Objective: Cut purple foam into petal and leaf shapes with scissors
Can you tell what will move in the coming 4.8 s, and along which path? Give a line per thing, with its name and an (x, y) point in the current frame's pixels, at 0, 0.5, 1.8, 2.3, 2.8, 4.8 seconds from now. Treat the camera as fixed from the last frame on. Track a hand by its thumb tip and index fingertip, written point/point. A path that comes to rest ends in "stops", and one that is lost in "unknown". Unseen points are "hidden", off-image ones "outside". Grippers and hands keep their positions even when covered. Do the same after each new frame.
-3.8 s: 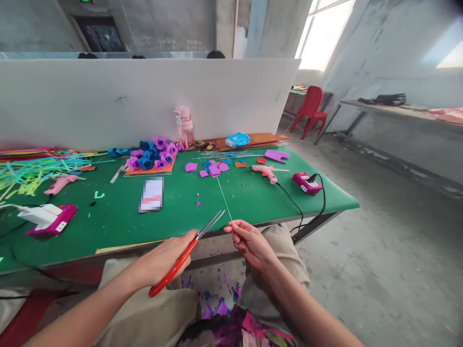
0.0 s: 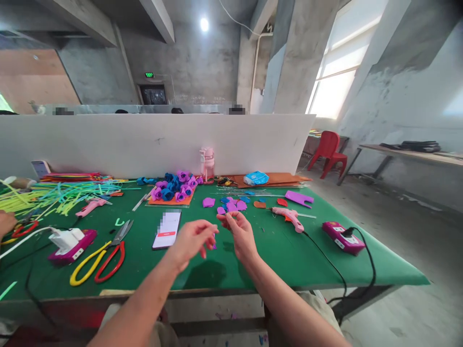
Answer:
left hand: (215, 223)/(214, 233) (241, 227)/(238, 238) (231, 228)/(234, 231) (230, 232)/(236, 238) (204, 221)/(214, 221) (228, 236)/(226, 243)

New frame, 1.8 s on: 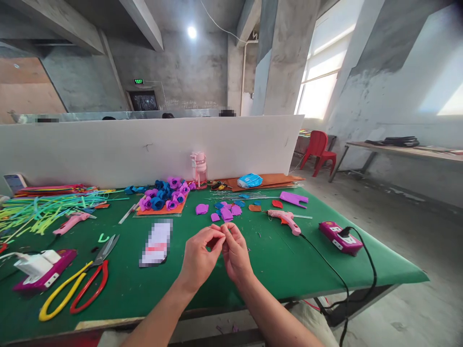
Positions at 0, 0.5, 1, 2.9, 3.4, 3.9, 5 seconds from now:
thin wire stem: (221, 249) (220, 257) (222, 238) (218, 246) (212, 245) (213, 247) (212, 251)
left hand: (224, 239)/(228, 242) (224, 244)/(230, 250) (195, 232)/(206, 231) (222, 249)/(219, 256) (218, 246)/(216, 253) stops

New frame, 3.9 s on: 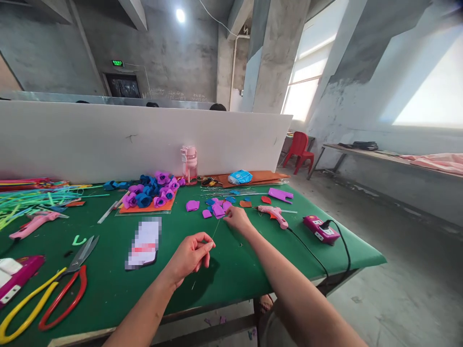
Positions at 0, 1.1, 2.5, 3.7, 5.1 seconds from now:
thin wire stem: (208, 246) (208, 250) (197, 240) (210, 235) (192, 231)
purple foam petal: hidden hidden hidden (217, 249) (199, 243)
stack of purple foam petals: hidden (214, 209) (220, 245) (222, 244) (221, 241)
left hand: (217, 242)/(215, 250) (215, 242)/(214, 249) (205, 237)/(204, 243) (213, 240)/(215, 242) (200, 239)/(195, 239)
right hand: (228, 218)/(227, 216) (213, 217)/(210, 215) (222, 242)/(220, 243) (228, 238)/(225, 243) (220, 242)/(220, 235)

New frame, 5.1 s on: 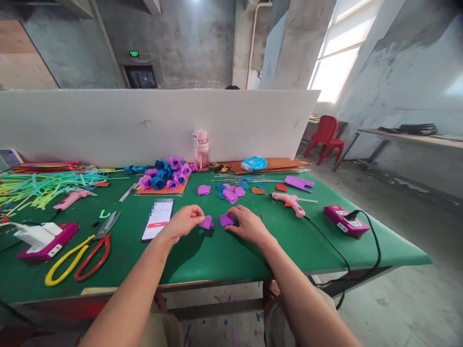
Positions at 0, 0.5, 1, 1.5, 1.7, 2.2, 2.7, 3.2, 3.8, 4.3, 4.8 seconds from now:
thin wire stem: (199, 210) hidden hidden hidden hidden hidden (210, 214) (206, 216) (214, 218) stops
pink hot glue gun: (289, 201) (289, 201) (289, 201) (289, 201) (287, 199) (285, 194) (261, 200) (244, 219) (246, 219) (245, 221) (242, 224)
purple foam petal: (206, 223) (193, 205) (195, 206) (205, 213) (213, 222) (218, 225) (219, 235) (214, 232) (216, 235) (212, 234) (215, 240)
left hand: (207, 218)/(202, 219) (192, 204)/(189, 205) (194, 205)/(190, 207) (204, 211)/(200, 214) (213, 219)/(209, 222) (218, 221)/(214, 224) (221, 232)/(213, 231) (210, 233)/(208, 233) (210, 233)/(212, 234) stops
right hand: (227, 224)/(227, 217) (211, 249)/(208, 246) (254, 223)/(253, 213) (268, 246)/(263, 250) (296, 202)/(294, 209) (287, 200)/(285, 197) (258, 205)/(257, 204) (245, 230)/(245, 231) (246, 229)/(248, 232) (246, 232)/(247, 232) (244, 235)/(244, 237)

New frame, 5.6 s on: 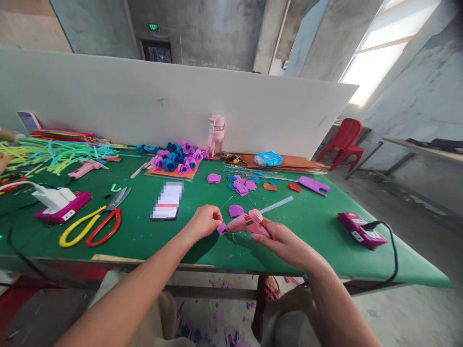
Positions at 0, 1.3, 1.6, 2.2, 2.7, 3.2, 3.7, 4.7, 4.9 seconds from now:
pink hot glue gun: (248, 223) (249, 223) (249, 222) (250, 221) (249, 222) (249, 221) (255, 219) (296, 201) (298, 204)
purple foam petal: (221, 228) (222, 229) (222, 229) (222, 229) (222, 229) (221, 229) (223, 229) (217, 223) (212, 215)
left hand: (219, 223)/(221, 225) (218, 223)/(221, 226) (218, 223)/(221, 226) (218, 224)/(221, 226) (219, 224)/(221, 225) (219, 224)/(221, 226) (219, 222)/(221, 224) (216, 217)/(215, 219) (211, 208)/(209, 210)
right hand: (252, 234)/(254, 238) (252, 235)/(251, 235) (252, 233)/(252, 235) (253, 233)/(254, 236) (252, 234)/(259, 240) (252, 233)/(258, 239) (257, 230)/(261, 234) (295, 198)/(295, 196) (309, 222)/(302, 225)

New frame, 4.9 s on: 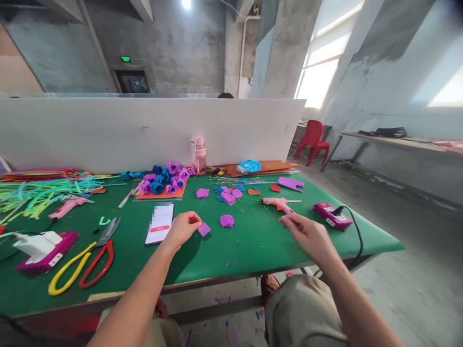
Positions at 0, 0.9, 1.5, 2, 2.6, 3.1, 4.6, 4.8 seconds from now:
purple foam petal: (204, 229) (206, 227) (209, 224) (214, 207) hidden hidden hidden hidden
left hand: (202, 223)/(201, 225) (206, 220)/(203, 222) (206, 218)/(205, 221) (221, 209)/(222, 208) (220, 204)/(223, 200) (232, 202)/(235, 205) (240, 192)/(246, 189) (263, 188)/(270, 184)
right hand: (286, 220)/(282, 223) (317, 284)/(316, 285) (295, 276)/(295, 280) unknown

